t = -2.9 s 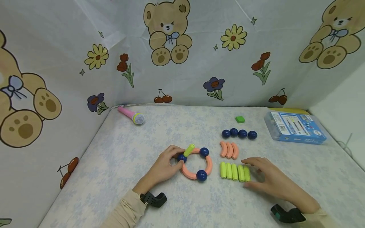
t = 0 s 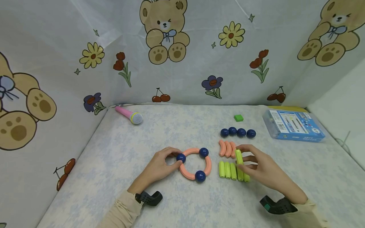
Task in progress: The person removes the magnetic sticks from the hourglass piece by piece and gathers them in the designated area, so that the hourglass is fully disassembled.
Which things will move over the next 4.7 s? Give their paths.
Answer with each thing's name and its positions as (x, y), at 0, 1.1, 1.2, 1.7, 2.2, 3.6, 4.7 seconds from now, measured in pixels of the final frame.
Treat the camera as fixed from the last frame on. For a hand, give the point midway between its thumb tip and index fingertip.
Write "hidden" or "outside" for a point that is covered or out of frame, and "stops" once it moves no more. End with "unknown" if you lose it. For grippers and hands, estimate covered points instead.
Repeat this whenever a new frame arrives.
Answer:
lime green straight stick: (239, 157) (252, 173) stops
dark blue ball: (204, 152) (204, 152) (204, 152) (204, 152) (205, 157) (205, 165) (236, 139)
dark blue ball: (200, 176) (200, 176) (200, 176) (200, 176) (196, 179) (189, 182) (189, 182)
salmon pink curved stick: (209, 165) (209, 165) (209, 165) (209, 165) (207, 171) (202, 180) (202, 180)
salmon pink curved stick: (186, 174) (186, 174) (186, 174) (186, 174) (184, 174) (178, 174) (178, 174)
right hand: (240, 157) (253, 174) (253, 174) (252, 175) (242, 161) (204, 167) (238, 140)

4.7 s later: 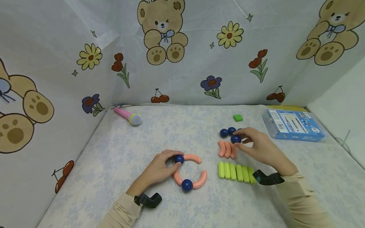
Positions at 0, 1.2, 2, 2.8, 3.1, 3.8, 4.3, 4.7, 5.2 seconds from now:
dark blue ball: (236, 139) (260, 136) stops
salmon pink curved stick: (201, 181) (201, 181) (201, 181) (200, 178) (200, 179) (202, 175) (211, 163) (229, 149) (240, 150)
right hand: (237, 141) (263, 133) (222, 151) (200, 181) (200, 181) (200, 183) (210, 166) (228, 151) (239, 150)

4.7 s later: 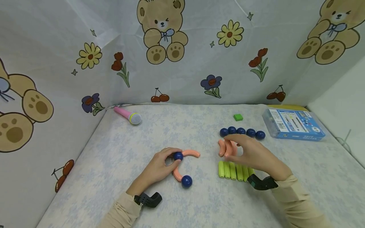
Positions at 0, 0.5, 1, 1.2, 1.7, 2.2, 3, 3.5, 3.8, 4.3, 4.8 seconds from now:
salmon pink curved stick: (229, 148) (240, 150) stops
salmon pink curved stick: (192, 153) (192, 153) (192, 153) (192, 153) (193, 155) (195, 158) (195, 166) (197, 168) (199, 168) (206, 165) (229, 148)
right hand: (228, 150) (239, 150) (238, 150) (237, 149) (217, 153) (201, 164) (198, 174) (200, 177) (201, 176) (206, 168) (229, 149)

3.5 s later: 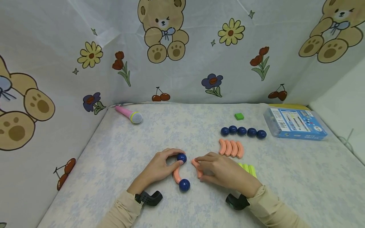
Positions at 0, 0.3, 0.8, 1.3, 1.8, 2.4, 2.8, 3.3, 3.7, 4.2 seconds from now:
dark blue ball: (184, 185) (184, 185) (186, 180) (186, 180) (191, 177) (191, 177) (191, 177) (195, 175) (196, 177) (198, 177)
salmon pink curved stick: (198, 167) (200, 167) (207, 164) (230, 147) (249, 147) (247, 150) stops
salmon pink curved stick: (176, 175) (176, 175) (177, 172) (177, 171) (179, 170) (180, 170) (180, 170) (182, 171) stops
right hand: (201, 176) (201, 175) (207, 167) (230, 148) (246, 147) (244, 149) (238, 149) (207, 166) (193, 182) (193, 181)

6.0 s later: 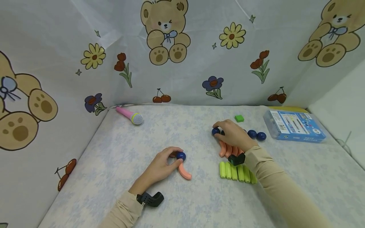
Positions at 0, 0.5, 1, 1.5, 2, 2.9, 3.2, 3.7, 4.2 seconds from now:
salmon pink curved stick: (184, 173) (184, 173) (186, 173) (190, 171) (195, 175) (201, 173) (205, 164) (216, 146) (217, 148)
right hand: (217, 132) (213, 138) (192, 174) (195, 174) (200, 174) (199, 177) (204, 165) (215, 147) (216, 148)

